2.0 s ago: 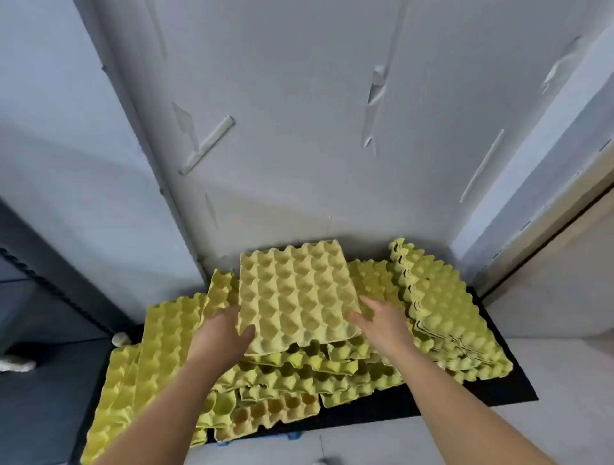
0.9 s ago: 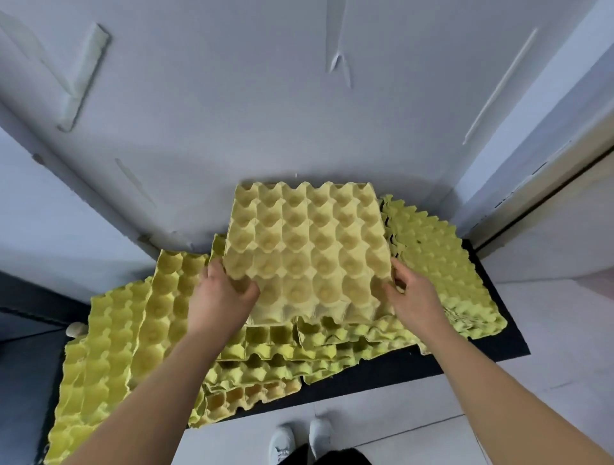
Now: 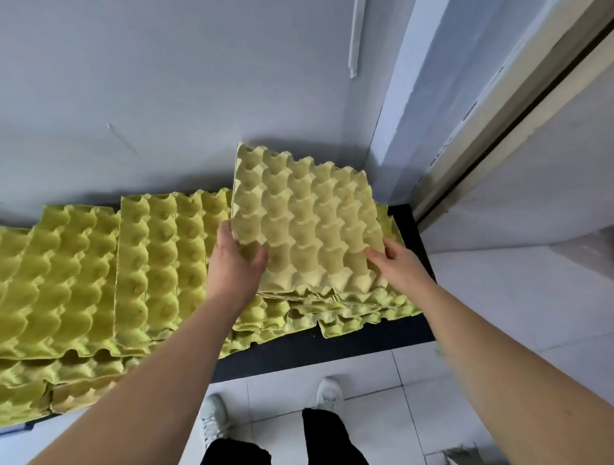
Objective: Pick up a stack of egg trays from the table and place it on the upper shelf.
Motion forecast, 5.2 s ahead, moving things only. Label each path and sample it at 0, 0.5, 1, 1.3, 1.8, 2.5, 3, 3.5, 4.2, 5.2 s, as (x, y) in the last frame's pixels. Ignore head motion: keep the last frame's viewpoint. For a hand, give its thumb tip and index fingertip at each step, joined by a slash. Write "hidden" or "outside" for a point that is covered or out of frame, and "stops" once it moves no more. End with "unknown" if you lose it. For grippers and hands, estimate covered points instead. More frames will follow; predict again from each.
egg tray stack with pale yellow top: (305, 225) (289, 231) (291, 226) (293, 215) (295, 208) (204, 148) outside outside hidden outside
left hand: (268, 247)/(231, 222) (281, 249)/(248, 224) (282, 237)/(245, 211) (286, 235)/(246, 204) (290, 229)/(240, 196) outside unknown
right hand: (366, 251)/(375, 240) (351, 264)/(378, 251) (367, 254)/(389, 243) (365, 253)/(388, 242) (367, 252)/(390, 240) (245, 160)/(310, 129) unknown

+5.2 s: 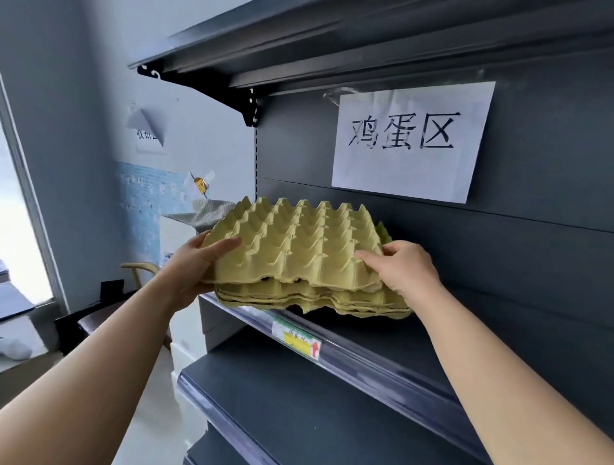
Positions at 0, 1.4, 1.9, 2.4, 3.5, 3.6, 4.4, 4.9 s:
egg tray stack with pale yellow top: (299, 255) (260, 257) stops
left hand: (241, 239)/(235, 235) (247, 239)/(256, 230) outside unknown
right hand: (351, 248)/(373, 250) (287, 262)/(321, 258) outside unknown

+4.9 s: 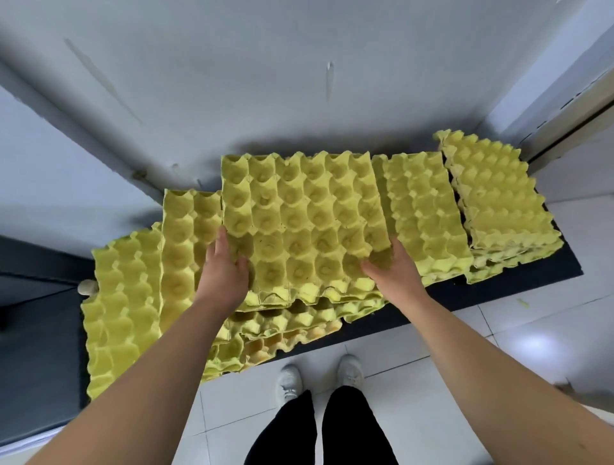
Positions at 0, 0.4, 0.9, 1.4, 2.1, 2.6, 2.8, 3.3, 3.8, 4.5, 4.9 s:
yellow egg tray stack: (302, 225) (308, 221) (251, 156) outside hidden hidden hidden hidden hidden hidden hidden
left hand: (243, 254)/(221, 223) (260, 242)/(215, 210) (88, 222)/outside unknown
right hand: (358, 260)/(387, 232) (363, 251)/(395, 229) (336, 185)/(387, 123) unknown

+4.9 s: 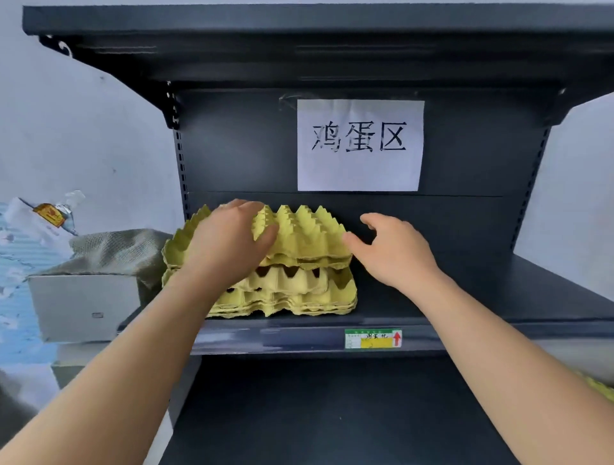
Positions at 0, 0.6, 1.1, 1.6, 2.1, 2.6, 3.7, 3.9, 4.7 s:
left hand: (277, 219)/(263, 197) outside/(597, 370) outside outside outside outside outside outside outside
right hand: (343, 229)/(359, 210) outside outside outside outside outside outside outside outside

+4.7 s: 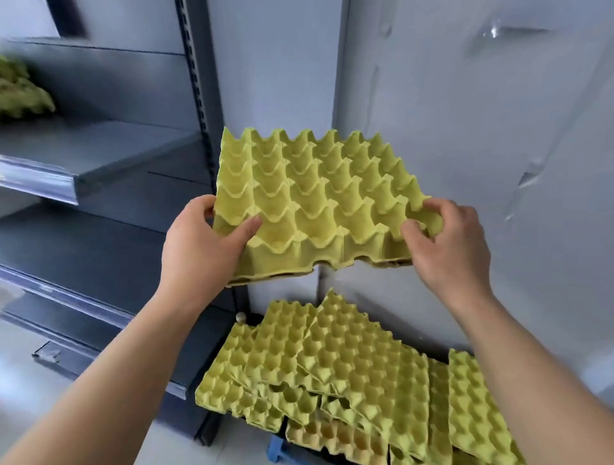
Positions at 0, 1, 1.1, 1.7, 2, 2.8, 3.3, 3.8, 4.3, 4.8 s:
yellow egg tray stack: (317, 206) outside outside outside outside outside outside outside hidden hidden
left hand: (260, 213)/(231, 201) outside outside outside outside outside outside outside outside/(23, 244) (238, 326)/(252, 315)
right hand: (408, 216)/(424, 198) outside outside outside outside outside outside outside (1, 276)/(45, 265) (271, 363)/(298, 358)

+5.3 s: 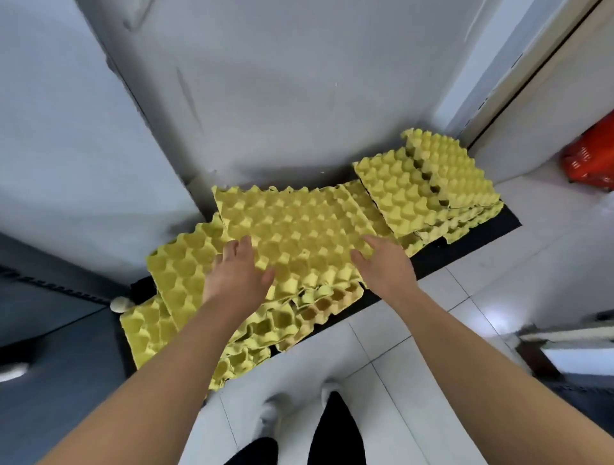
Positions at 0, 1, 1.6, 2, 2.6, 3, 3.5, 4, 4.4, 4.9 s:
yellow egg tray stack: (288, 238) (260, 245) (223, 267) (222, 269) (191, 268) outside hidden hidden hidden hidden
left hand: (272, 263)/(245, 231) (245, 291)/(193, 282) (210, 318)/(171, 318) (202, 312)/(169, 312) (135, 323)/(106, 324) unknown
right hand: (353, 246)/(363, 231) (314, 251)/(321, 227) (273, 269)/(282, 244) (271, 265)/(281, 239) (273, 253)/(289, 214) (237, 264)/(293, 59) unknown

